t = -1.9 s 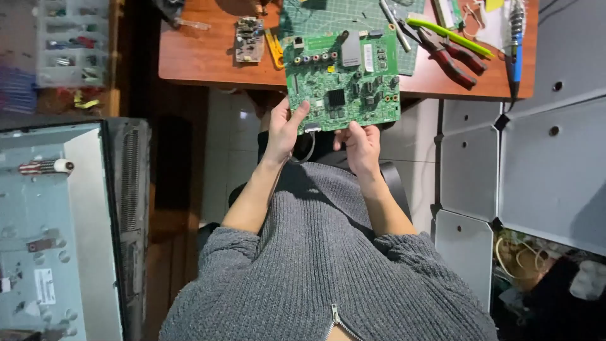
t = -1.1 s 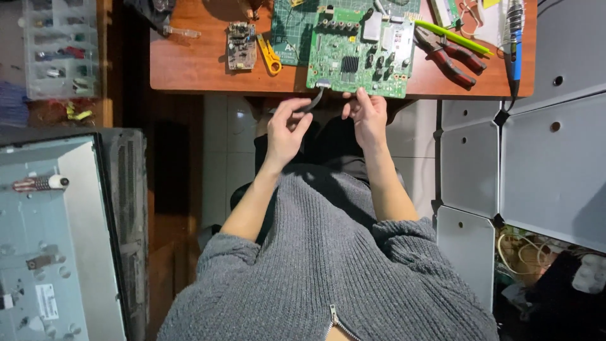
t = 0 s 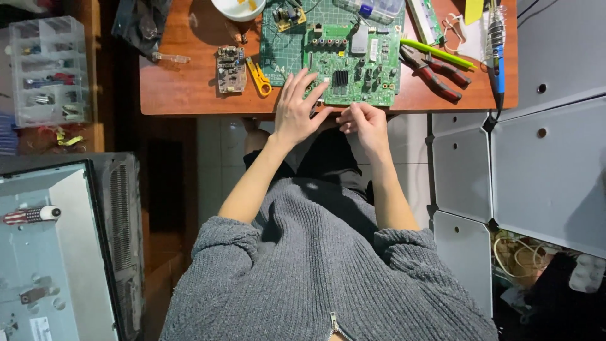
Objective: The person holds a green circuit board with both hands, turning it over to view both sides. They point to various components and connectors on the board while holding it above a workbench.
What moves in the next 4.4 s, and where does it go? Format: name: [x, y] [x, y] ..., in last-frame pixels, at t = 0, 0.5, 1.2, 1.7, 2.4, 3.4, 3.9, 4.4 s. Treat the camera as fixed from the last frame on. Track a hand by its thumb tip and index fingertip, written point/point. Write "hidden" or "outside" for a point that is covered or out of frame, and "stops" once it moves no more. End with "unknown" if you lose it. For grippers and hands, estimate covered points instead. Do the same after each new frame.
large green circuit board: [351, 64] [347, 67] [341, 71] [340, 66] [337, 66] [330, 68] [329, 61] [327, 52]
silver pen-shaped tool: [373, 45] [373, 45] [373, 45] [383, 31] [375, 12] [367, 14] stops
lime green brush: [437, 53] [437, 53] [437, 53] [437, 53] [449, 56] [432, 43] stops
left hand: [334, 107]/[327, 83] [333, 104]/[325, 85] [335, 109]/[324, 90] [333, 104]/[320, 95] [332, 105]/[320, 97] [335, 110]/[319, 97] [319, 98]/[318, 75] [304, 90]/[316, 69]
right hand: [352, 102]/[343, 112] [392, 92]/[392, 87] [389, 78]/[396, 70] [394, 47]/[403, 53] [392, 23]/[402, 24] [371, 58]/[378, 47] [383, 51]/[375, 47] [380, 37]/[370, 52]

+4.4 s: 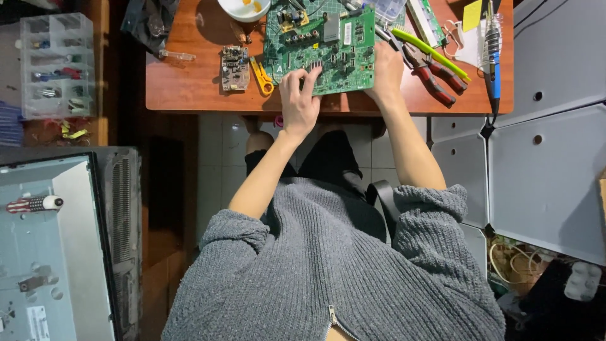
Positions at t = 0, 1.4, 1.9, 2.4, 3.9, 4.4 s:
large green circuit board: [329, 55] [328, 60] [318, 83] [322, 144] [322, 39] [325, 54]
left hand: [305, 91]/[318, 71] [331, 96]/[327, 89] [330, 110]/[322, 92] [333, 166]/[324, 148] [336, 69]/[330, 49] [342, 86]/[336, 63]
right hand: [381, 42]/[371, 57] [357, 53]/[365, 52] [355, 82]/[357, 77] [350, 145]/[350, 148] [363, 29]/[364, 31] [366, 46]/[366, 56]

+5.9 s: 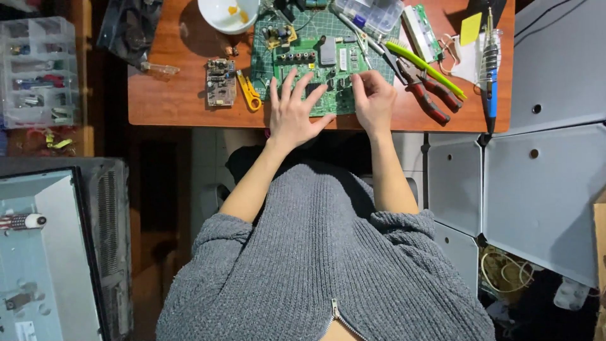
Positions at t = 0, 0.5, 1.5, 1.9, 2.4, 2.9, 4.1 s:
small yellow circuit board with wires: [281, 37] [281, 37] [281, 37] [281, 37] [281, 37] [281, 37] [279, 22]
left hand: [335, 115]/[326, 87] [336, 114]/[326, 85] [330, 115]/[326, 85] [335, 111]/[324, 83] [285, 62]/[278, 46] [299, 38]/[286, 4] [295, 24]/[287, 16]

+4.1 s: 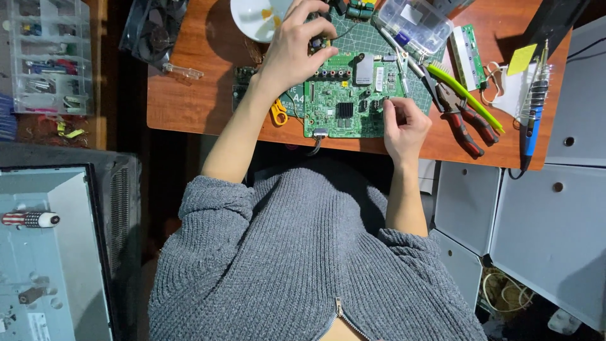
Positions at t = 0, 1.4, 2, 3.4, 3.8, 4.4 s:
small yellow circuit board with wires: [319, 44] [316, 48] [314, 36] hidden [321, 13] [321, 13]
left hand: [337, 48]/[329, 40] outside outside unknown
right hand: [388, 102]/[385, 107] [315, 72]/[315, 73] [313, 64]/[313, 65] [318, 78]/[316, 76] [312, 109]/[319, 107] [303, 136]/[306, 123]

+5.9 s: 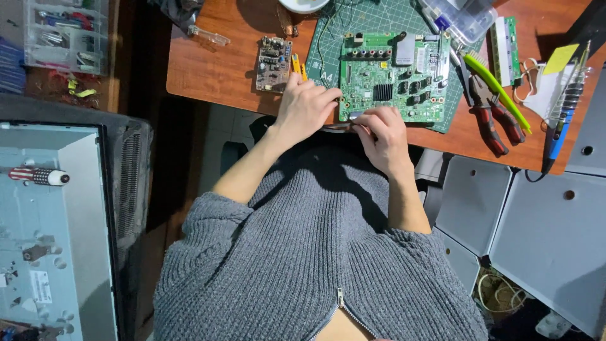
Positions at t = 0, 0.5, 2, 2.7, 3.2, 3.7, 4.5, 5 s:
large green circuit board: [394, 78] [398, 79] [395, 79] [391, 79] [394, 80] [392, 82] [392, 92] [381, 92]
green cutting mat: [388, 54] [388, 54] [388, 54] [388, 56] [392, 56] [388, 61] [389, 66] [390, 66]
left hand: [336, 103]/[338, 97] [334, 98]/[325, 93] unknown
right hand: [355, 123]/[356, 121] [363, 125]/[365, 123] [348, 125]/[349, 123] [423, 116]/[433, 112] [425, 114]/[440, 106] [431, 113]/[443, 110] [415, 112]/[441, 103] [421, 124]/[435, 116]

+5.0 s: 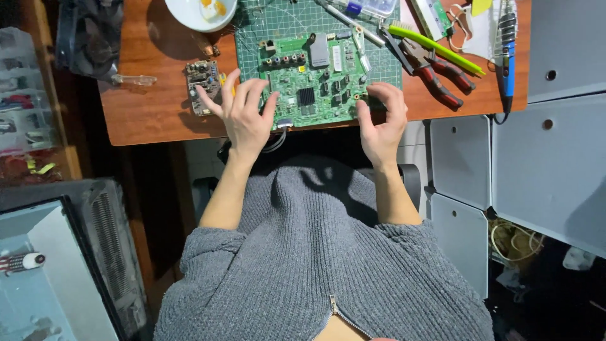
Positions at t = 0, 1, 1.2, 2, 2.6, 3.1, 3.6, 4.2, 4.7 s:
large green circuit board: [313, 81] [314, 76] [314, 71] stops
yellow wire stripper: [227, 85] [227, 85] [227, 85] [227, 85] [227, 85] [216, 88] [206, 81] [211, 77] [211, 77]
small brown circuit board: [203, 87] [203, 87] [203, 87] [203, 87] [203, 87] [197, 89] [183, 82] stops
left hand: [280, 90]/[268, 83] [265, 85]/[261, 68] [270, 87]/[264, 67] [273, 90]/[271, 84] [260, 103]/[244, 84] [224, 91]/[207, 78] [212, 83]/[198, 72] [262, 67]/[264, 51] [258, 73]/[270, 58]
right hand: [360, 100]/[370, 88] [365, 91]/[369, 82] [368, 87]/[372, 77] [378, 46]/[379, 45] [349, 80]/[345, 83] [341, 81]/[341, 86] stops

